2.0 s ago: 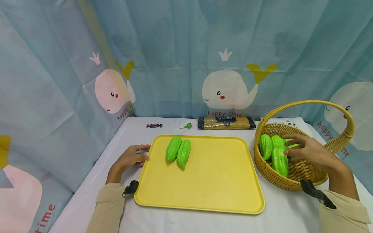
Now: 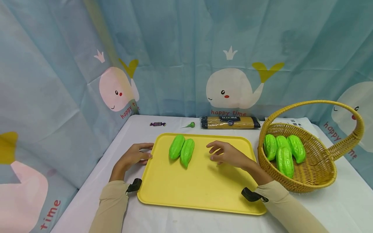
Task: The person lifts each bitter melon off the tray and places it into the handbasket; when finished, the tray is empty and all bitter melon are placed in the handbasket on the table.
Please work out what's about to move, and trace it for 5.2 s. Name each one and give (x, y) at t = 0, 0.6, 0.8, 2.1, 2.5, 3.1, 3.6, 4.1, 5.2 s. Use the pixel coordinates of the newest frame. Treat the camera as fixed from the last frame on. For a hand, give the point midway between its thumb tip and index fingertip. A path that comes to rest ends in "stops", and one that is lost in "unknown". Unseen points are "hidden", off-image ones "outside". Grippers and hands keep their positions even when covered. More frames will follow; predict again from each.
green bitter melon: (187, 152) (187, 152) (187, 152) (196, 157) (210, 161) (232, 161) (262, 154) (286, 151) (300, 161)
right hand: (206, 153) (189, 144) (186, 142) (191, 145) (204, 148) (227, 147) (260, 140) (286, 135) (301, 150)

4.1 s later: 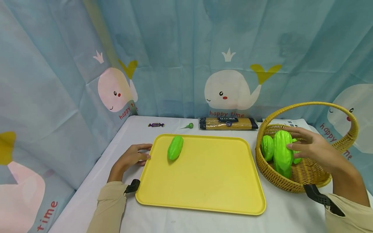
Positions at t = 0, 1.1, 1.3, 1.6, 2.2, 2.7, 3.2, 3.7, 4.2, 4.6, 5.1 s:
green bitter melon: (283, 151) (297, 161) (297, 163) (298, 165) stops
right hand: (283, 136) (298, 150) (296, 151) (298, 152) (299, 142) (271, 143) (237, 152) (209, 155) (190, 148) (179, 145) (173, 139)

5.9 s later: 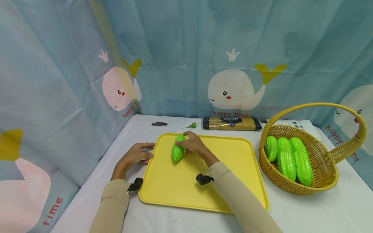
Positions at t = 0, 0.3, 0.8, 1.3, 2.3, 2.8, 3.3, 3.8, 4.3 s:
green bitter melon: (178, 148) (180, 150) (189, 152) (204, 159) (260, 156) (298, 149) (314, 154) (316, 159) (318, 162)
right hand: (175, 139) (177, 140) (184, 141) (198, 147) (255, 143) (295, 133) (316, 139) (315, 145) (318, 150)

